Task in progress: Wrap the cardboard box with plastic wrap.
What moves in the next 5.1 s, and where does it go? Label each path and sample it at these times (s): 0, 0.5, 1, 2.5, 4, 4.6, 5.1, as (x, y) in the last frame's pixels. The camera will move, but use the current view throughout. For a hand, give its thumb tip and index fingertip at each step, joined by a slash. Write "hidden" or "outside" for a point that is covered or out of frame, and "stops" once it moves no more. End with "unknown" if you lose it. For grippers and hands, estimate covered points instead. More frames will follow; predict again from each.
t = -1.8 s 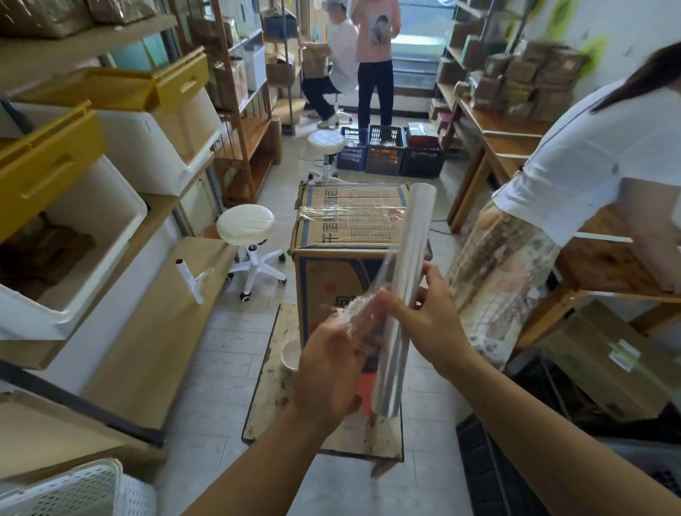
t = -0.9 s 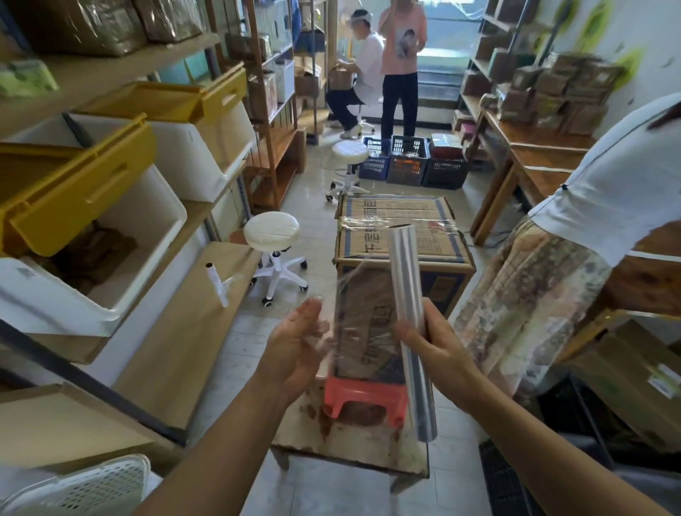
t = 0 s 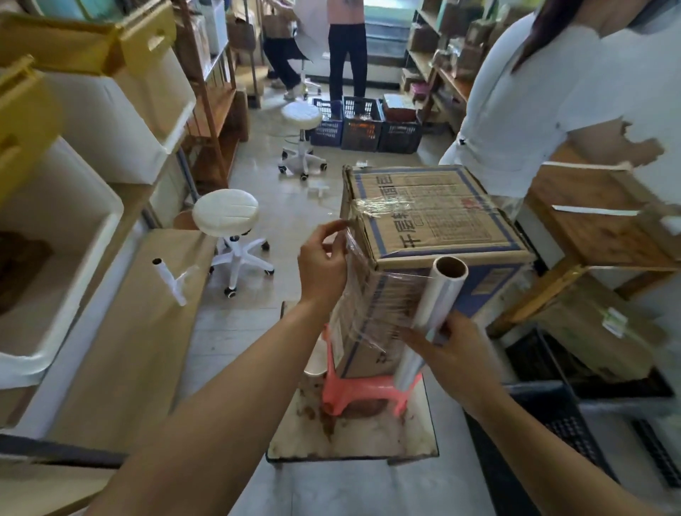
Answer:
roll of clear plastic wrap: (429, 321) (433, 317) (433, 321) (450, 323) (470, 329) (467, 327) (463, 330)
left hand: (340, 233)/(346, 221) (337, 218)/(354, 237) (362, 215)/(370, 228) (356, 210)/(401, 218) (331, 209)/(338, 213) (404, 371)/(413, 373) (435, 390)/(435, 376)
right hand: (404, 327)/(414, 311) (409, 321)/(427, 305) (408, 320)/(425, 292) (486, 308)/(491, 305) (486, 296)/(517, 307) (474, 294)/(505, 297) (510, 312)/(511, 305)

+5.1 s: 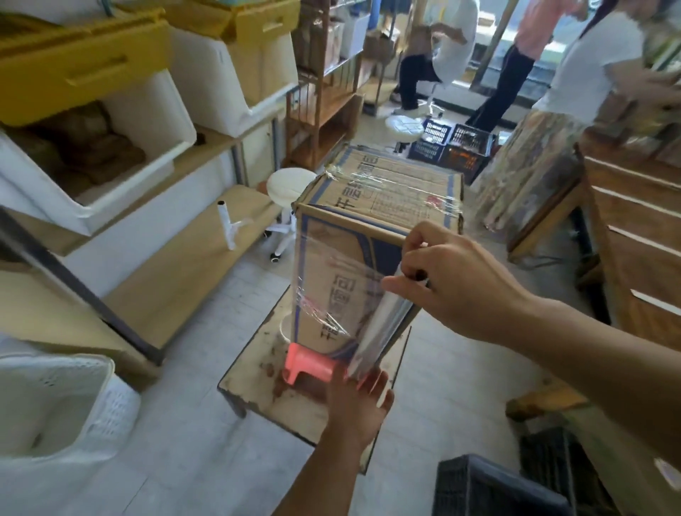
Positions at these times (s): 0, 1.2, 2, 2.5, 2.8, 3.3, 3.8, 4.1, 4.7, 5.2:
roll of clear plastic wrap: (385, 322) (374, 300) (342, 275) (349, 280) (353, 287) (352, 286) (348, 301) (341, 306) (374, 326) (415, 335)
left hand: (359, 384)/(367, 373) (285, 224)/(326, 229) (313, 170)/(344, 198) (337, 185)/(356, 198) stops
right hand: (381, 283)/(399, 288) (377, 254)/(392, 262) (366, 246)/(387, 254) (368, 273)/(405, 284) (383, 286)/(410, 286) (381, 259)/(402, 264) (375, 282)/(391, 270) (339, 287)/(395, 265) (370, 309)/(384, 285) (393, 339)/(398, 317)

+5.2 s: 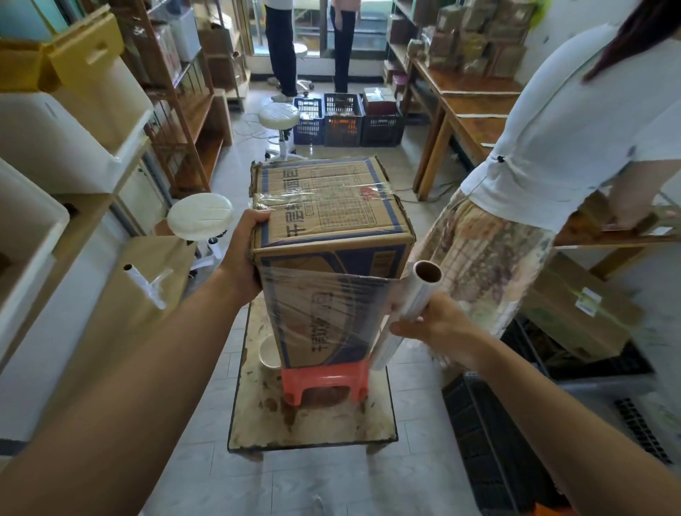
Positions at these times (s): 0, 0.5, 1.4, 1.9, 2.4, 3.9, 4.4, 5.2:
roll of clear plastic wrap: (405, 314) (435, 288) (445, 248) (427, 222) (405, 189) (330, 178) (310, 167) (256, 181)
left hand: (271, 211)/(301, 216) (269, 212)/(300, 215) (286, 214)/(306, 223) unknown
right hand: (389, 326)/(384, 305) (422, 297)/(418, 272) (427, 261)/(426, 247) (413, 238)/(408, 225) (402, 211)/(392, 196) (342, 187)/(329, 186) (318, 175)/(315, 174) (267, 181)/(260, 191)

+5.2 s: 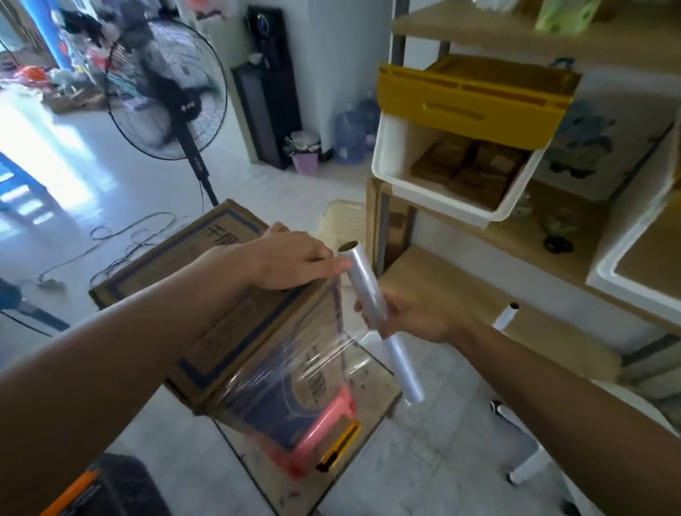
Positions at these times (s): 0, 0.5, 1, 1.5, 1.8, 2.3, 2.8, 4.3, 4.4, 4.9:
roll of clear plastic wrap: (380, 319) (359, 273) (339, 259) (301, 248) (291, 246) (279, 248) (278, 251) (264, 253) (258, 251) (236, 253)
left hand: (353, 261)/(312, 277) (343, 294)/(323, 277) (342, 287)/(330, 267) (346, 268)/(328, 261) (340, 257)/(325, 253) (330, 250)/(315, 248) (308, 215)/(249, 197) (257, 195)/(252, 205) (255, 191)/(254, 201) (213, 174)/(225, 196)
right hand: (376, 335)/(359, 312) (345, 301)/(339, 275) (342, 282)/(322, 263) (311, 267)/(296, 258) (301, 269)/(287, 257) (289, 275)/(265, 257) (278, 271)/(264, 259) (274, 291)/(288, 298) (269, 290)/(282, 296) (250, 301)/(261, 294)

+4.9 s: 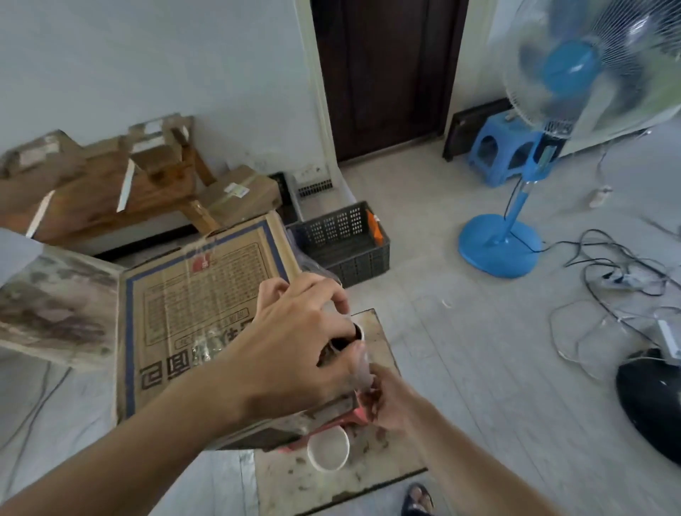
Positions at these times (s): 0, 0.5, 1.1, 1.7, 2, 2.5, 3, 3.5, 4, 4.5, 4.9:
roll of clear plastic wrap: (359, 362) (358, 353) (357, 332) (341, 317) (336, 306) (327, 295) (328, 280) (331, 272) (331, 260) (321, 245) (304, 243)
left hand: (365, 341)/(349, 356) (371, 348)/(347, 351) (364, 310)/(344, 325) (365, 285)/(368, 292) (348, 289)/(352, 291) (332, 238)/(333, 270) (321, 234)/(330, 240) (335, 233)/(330, 240) (340, 222)/(348, 231) (324, 185)/(334, 196) (295, 173)/(303, 200)
right hand: (359, 370)/(360, 386) (358, 365)/(357, 373) (366, 338)/(366, 359) (357, 341)/(356, 345) (350, 318)/(346, 340) (349, 309)/(344, 326) (352, 307)/(359, 311) (353, 284)/(354, 296) (349, 276)/(348, 289) (335, 265)/(335, 275) (321, 264)/(324, 279)

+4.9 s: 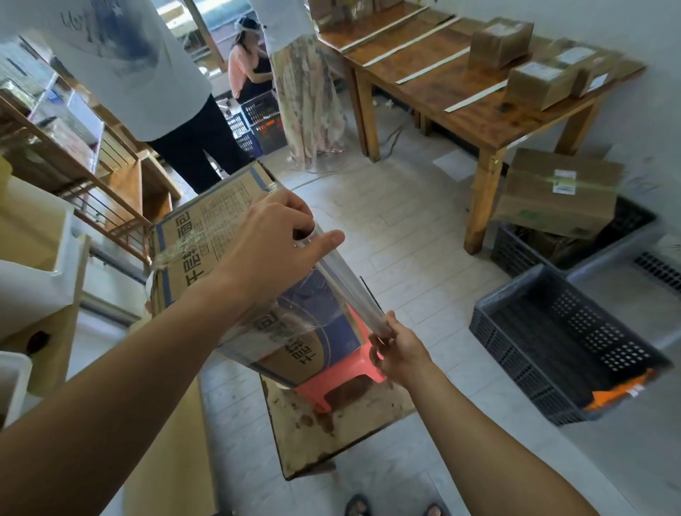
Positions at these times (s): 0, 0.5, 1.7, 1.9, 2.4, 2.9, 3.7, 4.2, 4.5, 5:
roll of clear plastic wrap: (346, 281) (351, 270) (338, 236) (335, 232) (321, 220) (305, 205) (293, 207) (292, 201) (284, 203) (270, 204)
left hand: (340, 231)/(307, 254) (350, 207)/(332, 231) (340, 172)/(318, 209) (331, 180)/(319, 203) (322, 157)/(311, 187) (294, 129)/(292, 164) (280, 137)/(275, 175) (273, 137)/(262, 161) (265, 141)/(257, 158) (255, 159)/(249, 173)
right hand: (385, 312)/(372, 321) (382, 299)/(369, 311) (364, 266)/(356, 272) (364, 262)/(356, 267) (349, 250)/(341, 260) (329, 235)/(328, 250) (313, 234)/(316, 247) (320, 234)/(314, 241) (311, 232)/(310, 249) (304, 234)/(302, 241)

